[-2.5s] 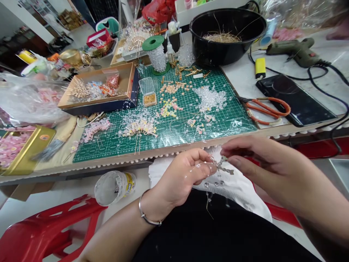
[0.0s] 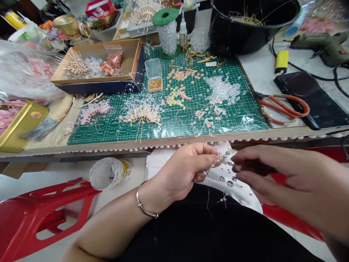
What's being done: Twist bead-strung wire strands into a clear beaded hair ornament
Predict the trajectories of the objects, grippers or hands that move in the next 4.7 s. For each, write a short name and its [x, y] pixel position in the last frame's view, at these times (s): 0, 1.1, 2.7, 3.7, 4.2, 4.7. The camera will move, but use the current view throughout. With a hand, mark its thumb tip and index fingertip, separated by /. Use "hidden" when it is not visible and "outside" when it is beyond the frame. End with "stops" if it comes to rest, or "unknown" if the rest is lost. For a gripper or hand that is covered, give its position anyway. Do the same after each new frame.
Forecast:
clear beaded wire ornament: [226, 163] [229, 167] [227, 162] [224, 160] [231, 170] [243, 170]
left hand: [228, 161]/[217, 159] [223, 162]/[221, 166] [229, 156]/[215, 163] [229, 164]/[216, 160] [229, 172]/[226, 178] [229, 177]/[226, 176]
right hand: [234, 171]/[233, 170] [251, 180]/[246, 181] unknown

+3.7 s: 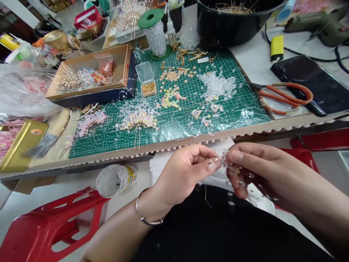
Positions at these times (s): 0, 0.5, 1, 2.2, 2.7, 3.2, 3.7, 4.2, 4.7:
clear beaded wire ornament: [225, 162] [233, 172] [246, 171] [241, 183] [238, 195] [231, 178] [229, 188] [243, 178] [237, 178]
left hand: [231, 166]/[216, 162] [232, 173]/[229, 180] [232, 179]/[229, 178] [225, 180]/[224, 196] [225, 188]/[222, 199] [217, 179]/[213, 192] [215, 184]/[211, 192] [246, 185]/[236, 183] [248, 186]/[232, 184]
right hand: [228, 154]/[232, 172] [243, 182]/[209, 169] [232, 174]/[232, 178] unknown

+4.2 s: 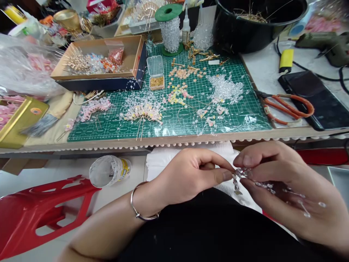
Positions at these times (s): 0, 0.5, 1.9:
right hand: [246, 179]/[249, 184] [251, 195]/[232, 193] [246, 179]/[242, 180]

